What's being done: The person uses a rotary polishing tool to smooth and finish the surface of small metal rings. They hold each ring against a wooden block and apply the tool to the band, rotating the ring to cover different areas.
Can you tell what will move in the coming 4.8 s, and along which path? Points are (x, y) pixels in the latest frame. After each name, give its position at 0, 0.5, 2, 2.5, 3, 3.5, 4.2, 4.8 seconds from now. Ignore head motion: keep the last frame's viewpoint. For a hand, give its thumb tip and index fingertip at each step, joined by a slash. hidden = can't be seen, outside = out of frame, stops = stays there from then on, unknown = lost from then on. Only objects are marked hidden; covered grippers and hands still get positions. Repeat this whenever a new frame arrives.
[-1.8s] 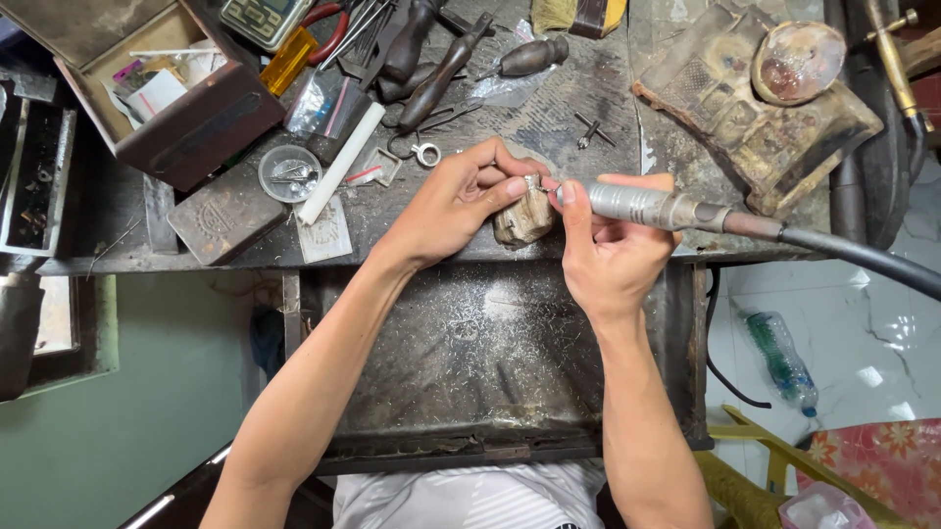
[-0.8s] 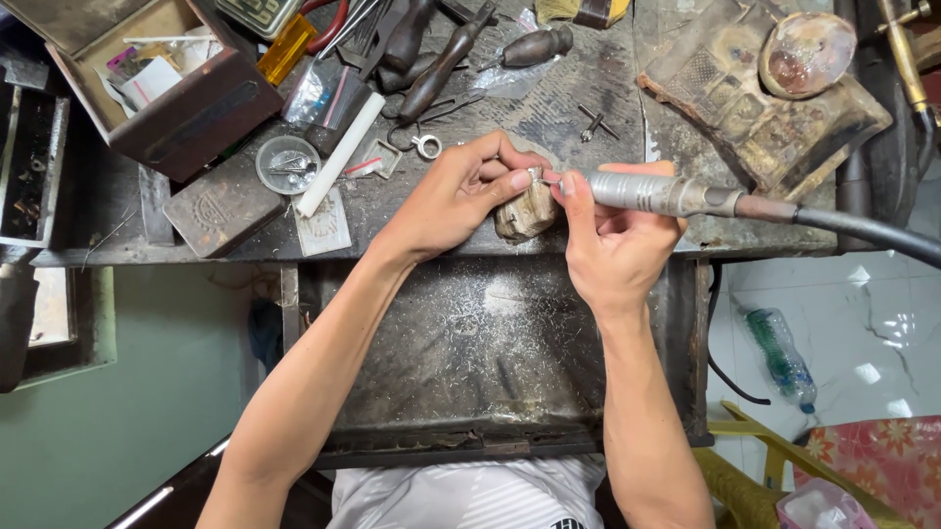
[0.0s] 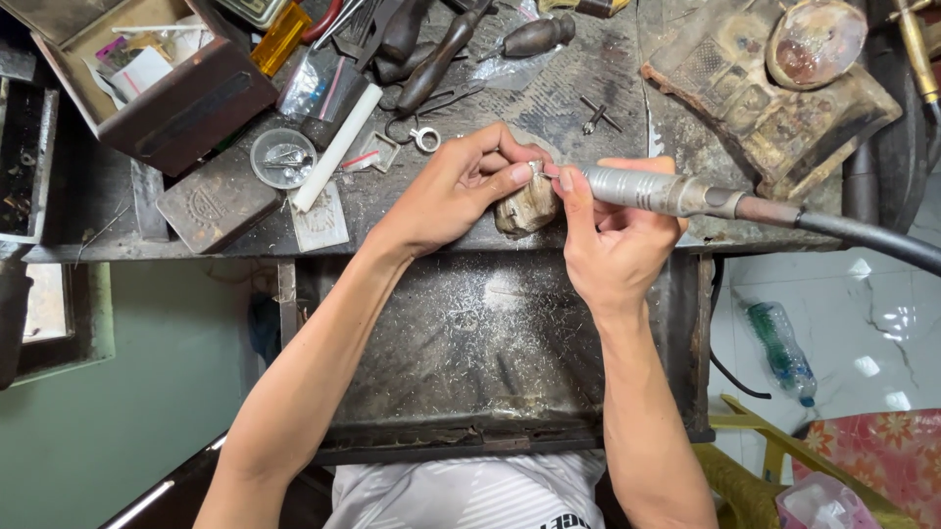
right hand: (566, 168)/(595, 169) (575, 164)/(597, 168) (580, 166)/(597, 166) (566, 165)/(593, 169) (566, 164)/(588, 167) (567, 169)/(594, 169) (568, 169)/(591, 173) (591, 171)/(617, 156)

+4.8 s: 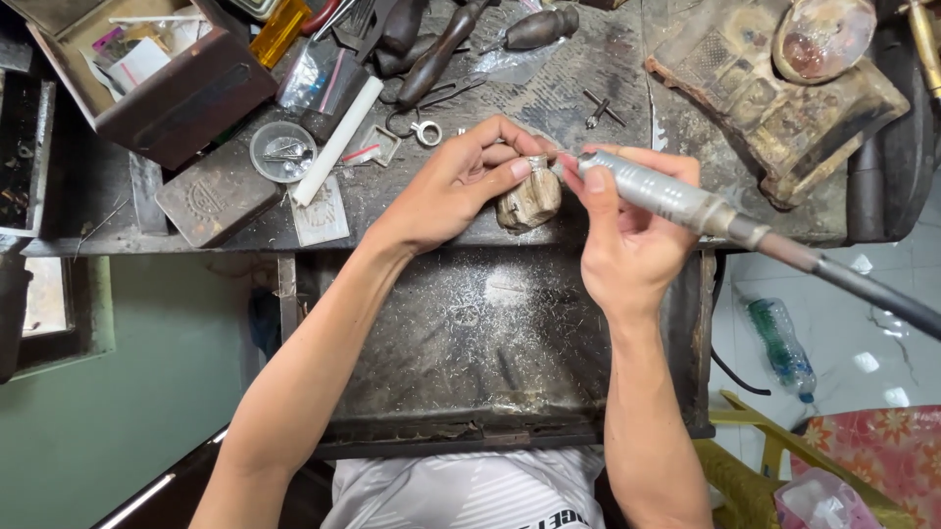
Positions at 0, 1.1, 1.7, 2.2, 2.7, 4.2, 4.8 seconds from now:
left hand: (527, 165)/(542, 151) (530, 165)/(534, 165) (536, 166)/(533, 170) (533, 163)/(542, 159) (532, 164)/(538, 166) stops
right hand: (594, 165)/(621, 150) (585, 168)/(601, 161) (564, 166)/(590, 162) (581, 165)/(596, 160) (579, 164)/(596, 157) (573, 171)/(598, 164) (574, 176)/(602, 168)

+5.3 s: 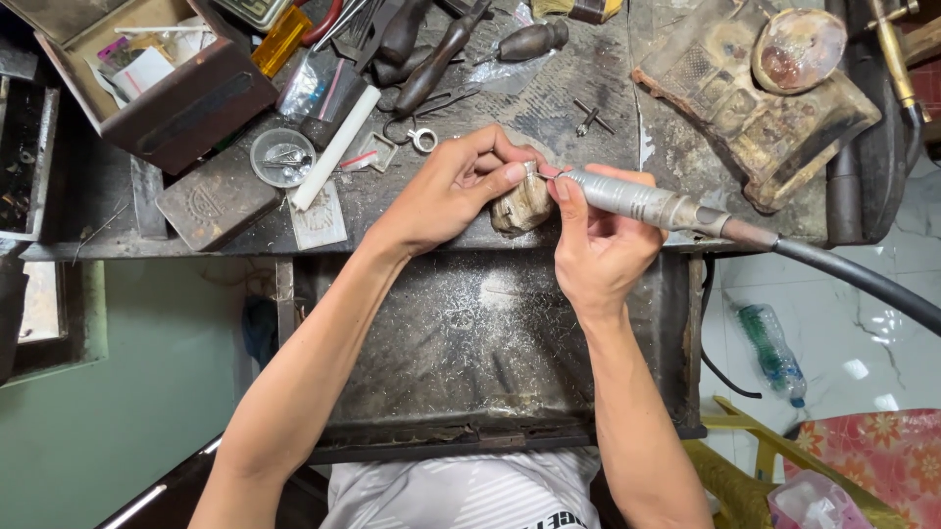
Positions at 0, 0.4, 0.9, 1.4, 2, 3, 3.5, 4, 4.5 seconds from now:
silver rotary tool handpiece: (637, 201) (643, 201) (645, 191) (637, 180) (650, 188) (696, 211) (684, 211) (672, 210) (630, 213)
small silver ring: (529, 169) (530, 168) (530, 168) (529, 168) (528, 168) (496, 166) stops
white wax stick: (335, 147) (335, 147) (335, 147) (335, 147) (335, 147) (335, 147) (335, 147) (350, 149) (453, 183)
left hand: (525, 170)/(530, 172) (527, 170)/(531, 173) (527, 169)/(531, 170) (523, 169)/(529, 168) (522, 169)/(531, 161) (454, 174)/(439, 154) (324, 136)/(315, 117) (358, 151)/(344, 136) (447, 181)/(443, 173)
right hand: (562, 180)/(589, 173) (569, 176)/(590, 167) (570, 170)/(586, 166) (559, 167)/(579, 165) (576, 167)/(587, 167) (630, 179)/(698, 169) (620, 186)/(681, 171) (610, 189)/(667, 173) (559, 193)/(609, 178)

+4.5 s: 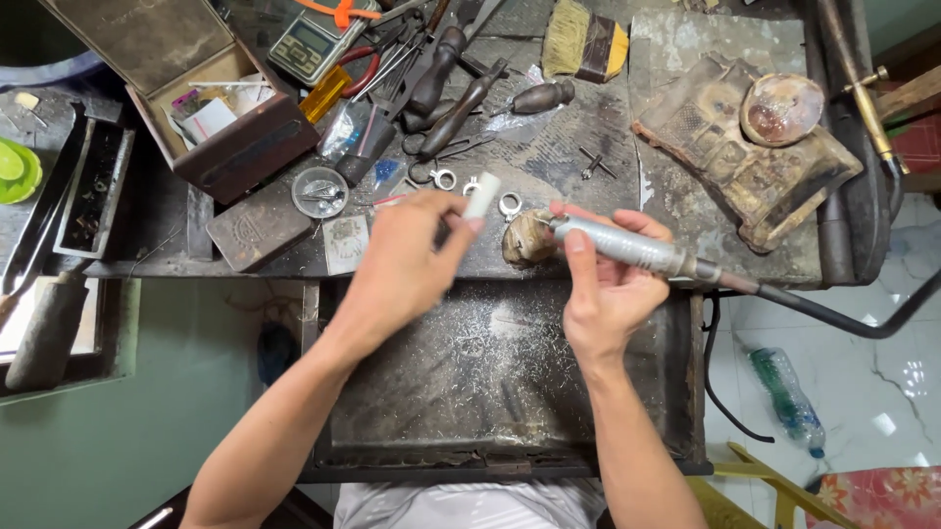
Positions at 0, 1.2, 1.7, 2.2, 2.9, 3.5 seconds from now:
silver rotary tool handpiece: (631, 248) (658, 237) (644, 237) stops
small silver ring: (510, 204) (538, 208) stops
white wax stick: (470, 217) (381, 185) stops
left hand: (465, 216)/(461, 209) (532, 219)/(550, 190) (537, 210)/(539, 206) stops
right hand: (566, 229)/(612, 217) (615, 218)/(621, 204) (588, 217)/(602, 211) (571, 213)/(592, 209) stops

